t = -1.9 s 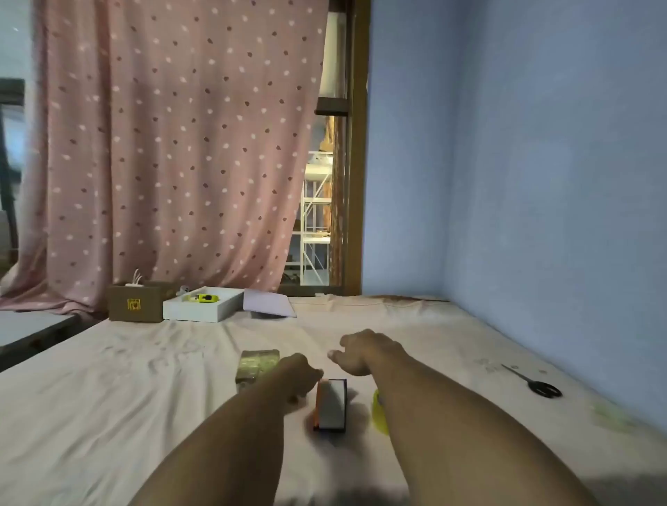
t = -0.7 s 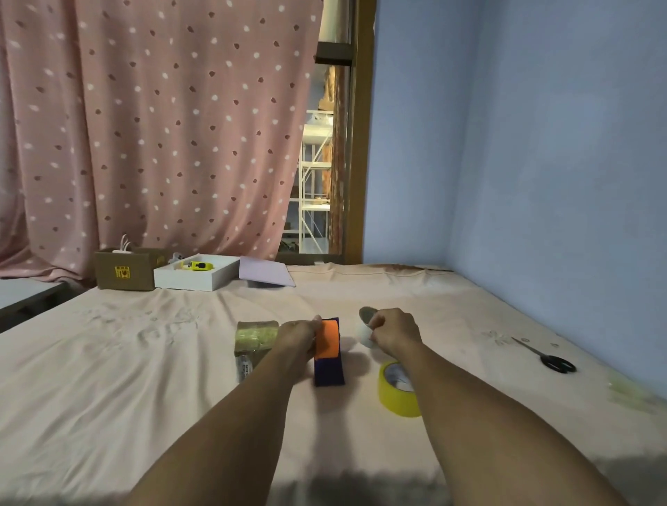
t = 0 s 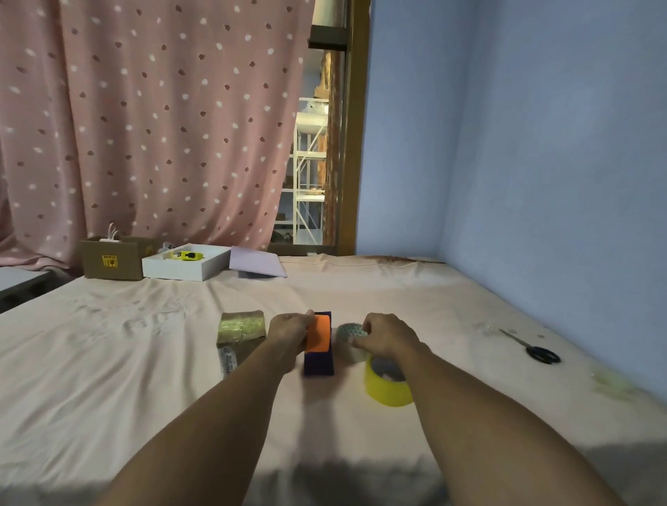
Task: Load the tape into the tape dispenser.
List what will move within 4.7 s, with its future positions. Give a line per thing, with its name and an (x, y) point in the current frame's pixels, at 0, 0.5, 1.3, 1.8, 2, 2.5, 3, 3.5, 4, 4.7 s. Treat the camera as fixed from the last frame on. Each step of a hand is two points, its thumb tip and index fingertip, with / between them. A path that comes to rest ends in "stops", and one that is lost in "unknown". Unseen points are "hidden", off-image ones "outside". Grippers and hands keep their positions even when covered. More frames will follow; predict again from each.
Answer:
orange and blue tape dispenser: (318, 343) (319, 356) (318, 353) (317, 355) stops
yellow tape roll: (389, 382) (389, 384) (328, 339) (321, 358) stops
left hand: (313, 315)/(312, 325) (310, 322)/(310, 331) (306, 315)/(306, 324) (328, 347)/(325, 348) (322, 356)/(327, 353) (321, 348)/(324, 349) (320, 340)/(327, 349) (320, 338)/(321, 348) stops
right hand: (351, 342)/(366, 335) (377, 396)/(392, 392) (328, 341)/(331, 344) (326, 357)/(326, 359) (340, 322)/(338, 326) (314, 336)/(313, 335) (324, 335)/(321, 334) (324, 331)/(319, 335) (326, 330)/(321, 334) (324, 339)/(318, 333)

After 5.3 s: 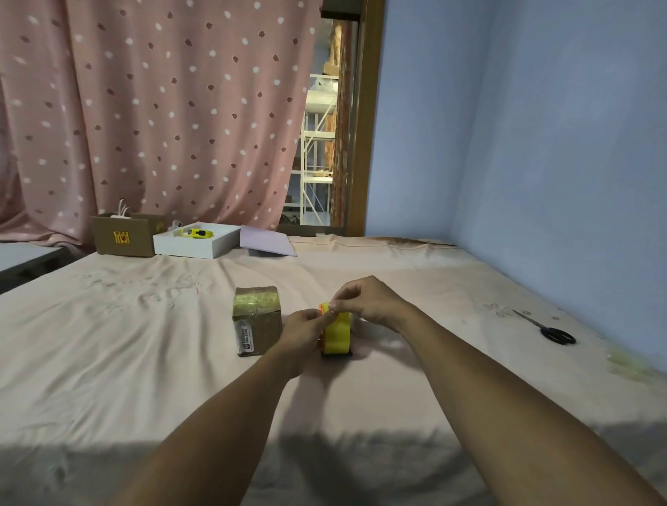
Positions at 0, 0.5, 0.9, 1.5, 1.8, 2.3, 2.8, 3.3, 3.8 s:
orange and blue tape dispenser: (330, 334) (330, 333) (331, 333) (331, 335) (349, 341) stops
yellow tape roll: (337, 331) (340, 328) (341, 328) (342, 341) (335, 345) (335, 344) (337, 348) stops
left hand: (339, 310)/(336, 321) (346, 322)/(346, 324) (316, 287)/(333, 319) (331, 306)/(342, 330) (351, 323)/(346, 336) (352, 325)/(347, 335) (349, 325)/(343, 340) (348, 322)/(341, 343) (349, 327)/(342, 343)
right hand: (331, 305)/(334, 307) (336, 297)/(338, 302) (337, 290)/(340, 295) (343, 301)/(348, 309) (335, 309)/(344, 314) (341, 311)/(352, 316) (352, 316)/(359, 319) (355, 318)/(361, 322) (352, 317)/(363, 317)

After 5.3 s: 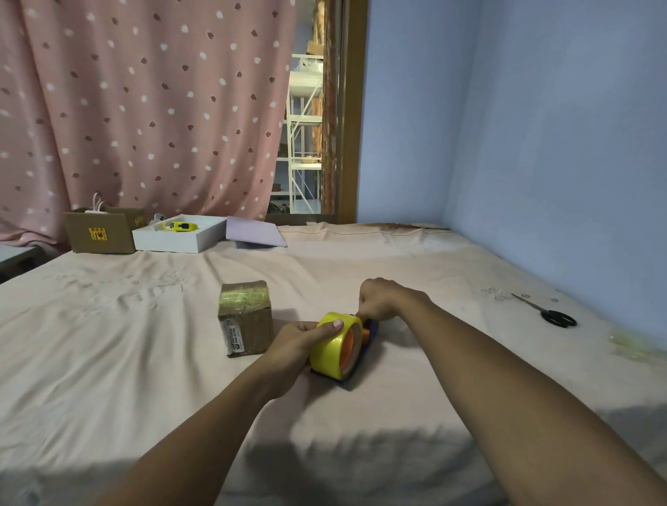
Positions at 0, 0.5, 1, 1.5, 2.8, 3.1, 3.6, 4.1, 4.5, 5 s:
orange and blue tape dispenser: (357, 343) (356, 342) (359, 345) (357, 340) (348, 340) (342, 341) (334, 344) (335, 319) (344, 322) (337, 297)
yellow tape roll: (337, 346) (336, 346) (337, 349) (336, 349) (329, 358) (322, 365) (314, 366) (314, 343) (325, 347) (319, 323)
left hand: (345, 325)/(341, 340) (336, 319)/(339, 339) (341, 314)/(341, 336) (338, 307)/(319, 335) (332, 314)/(322, 339) (324, 333)/(317, 367) (309, 335)/(319, 352) (307, 311)/(315, 319) (317, 314)/(325, 322) (305, 291)/(314, 297)
right hand: (358, 319)/(371, 318) (358, 321)/(369, 323) (358, 322)/(366, 325) (361, 320)/(373, 325) (375, 289)/(380, 292) (367, 291)/(376, 295) (371, 321)/(363, 316) (354, 290)/(355, 306) (371, 287)/(343, 306) (350, 295)/(316, 298)

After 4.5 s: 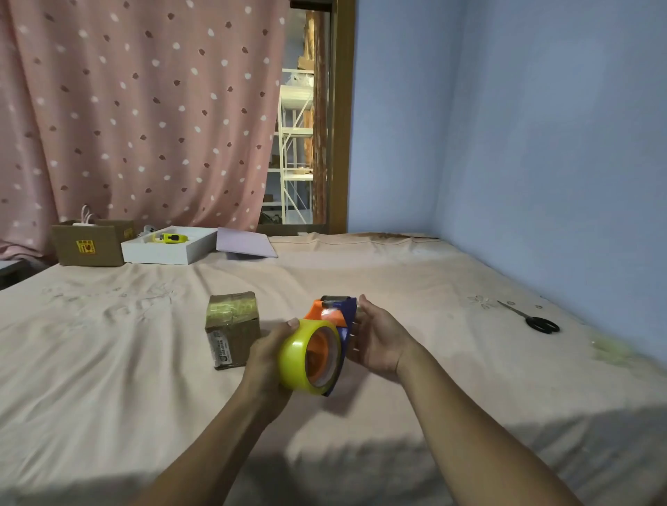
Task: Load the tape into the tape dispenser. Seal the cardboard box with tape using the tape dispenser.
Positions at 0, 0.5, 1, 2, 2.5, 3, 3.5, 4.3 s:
orange and blue tape dispenser: (329, 332) (323, 308) (328, 292) (306, 283) (272, 263) (309, 269) (333, 286) (322, 244)
yellow tape roll: (311, 357) (306, 334) (310, 319) (332, 294) (302, 272) (340, 275) (364, 284) (354, 238)
small taped cardboard box: (232, 330) (232, 330) (232, 330) (232, 330) (251, 329) (274, 341) (302, 339) (300, 336)
left hand: (302, 325)/(311, 332) (291, 302)/(300, 308) (289, 291)/(291, 323) (227, 287)/(247, 302) (228, 303)/(246, 294) (289, 333)/(278, 305) (298, 338)/(293, 307) (271, 293)/(285, 289)
right hand: (358, 296)/(331, 316) (336, 305)/(303, 309) (314, 319)/(304, 310) (312, 292)/(290, 264) (279, 268)/(253, 245) (316, 274)/(292, 252) (337, 282)/(326, 273) (325, 242)/(309, 236)

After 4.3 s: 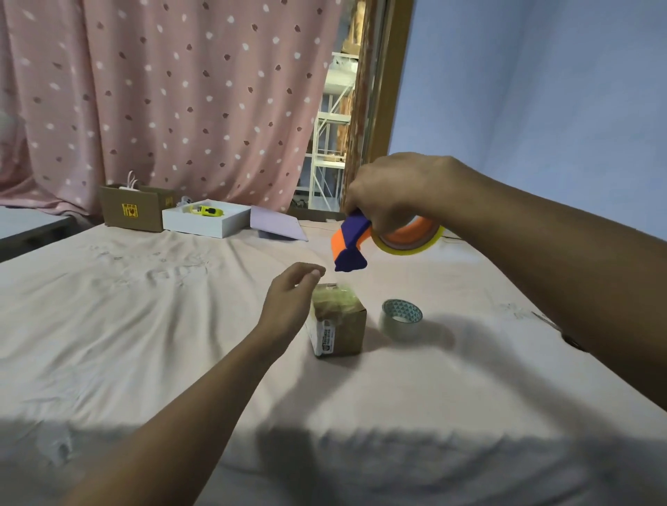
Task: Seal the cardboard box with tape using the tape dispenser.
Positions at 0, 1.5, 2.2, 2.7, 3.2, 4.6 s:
orange and blue tape dispenser: (372, 232) (352, 251) (354, 273) (357, 278) (363, 279) (389, 290)
yellow tape roll: (406, 230) (383, 255) (383, 275) (387, 283) (392, 287) (414, 305)
small taped cardboard box: (338, 320) (338, 320) (338, 320) (338, 320) (346, 322) (357, 325)
left hand: (313, 275)/(328, 273) (293, 288)/(308, 287) (294, 305)/(301, 308) (307, 316)/(302, 305) (307, 290)/(318, 295) (333, 282)/(338, 307)
right hand: (376, 230)/(360, 222) (355, 253)/(332, 234) (359, 273)/(336, 258) (363, 278)/(340, 262) (370, 280)/(344, 262) (400, 295)/(376, 271)

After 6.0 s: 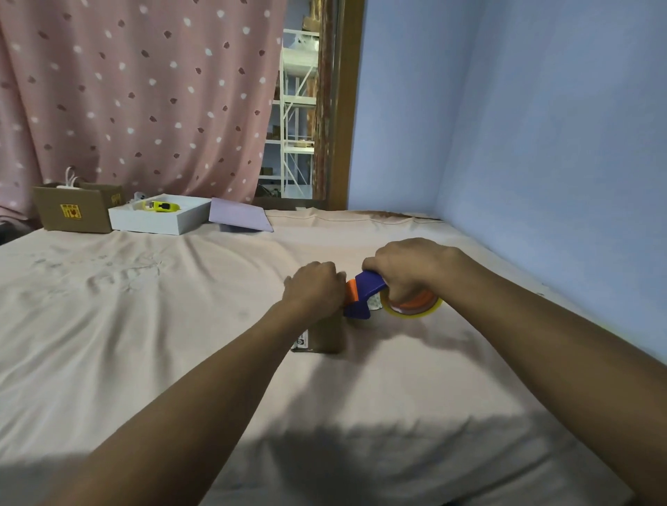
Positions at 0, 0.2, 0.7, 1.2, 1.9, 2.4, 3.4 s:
orange and blue tape dispenser: (381, 290) (382, 293) (381, 298) (368, 317) (384, 277) (388, 278) (422, 301)
yellow tape roll: (412, 296) (409, 303) (412, 309) (398, 314) (413, 295) (400, 300) (422, 328)
small taped cardboard box: (319, 322) (319, 325) (318, 327) (321, 325) (299, 325) (265, 311) (235, 304)
left hand: (336, 274)/(327, 284) (341, 277)/(332, 282) (340, 282)/(340, 281) (337, 293)/(343, 299) (326, 307)/(318, 267) (282, 296)/(265, 279) (261, 293)/(250, 259)
right hand: (387, 296)/(371, 276) (389, 306)/(372, 281) (387, 295)/(373, 284) (365, 296)/(365, 292) (396, 271)/(390, 266) (402, 289)/(396, 283) (433, 326)/(432, 321)

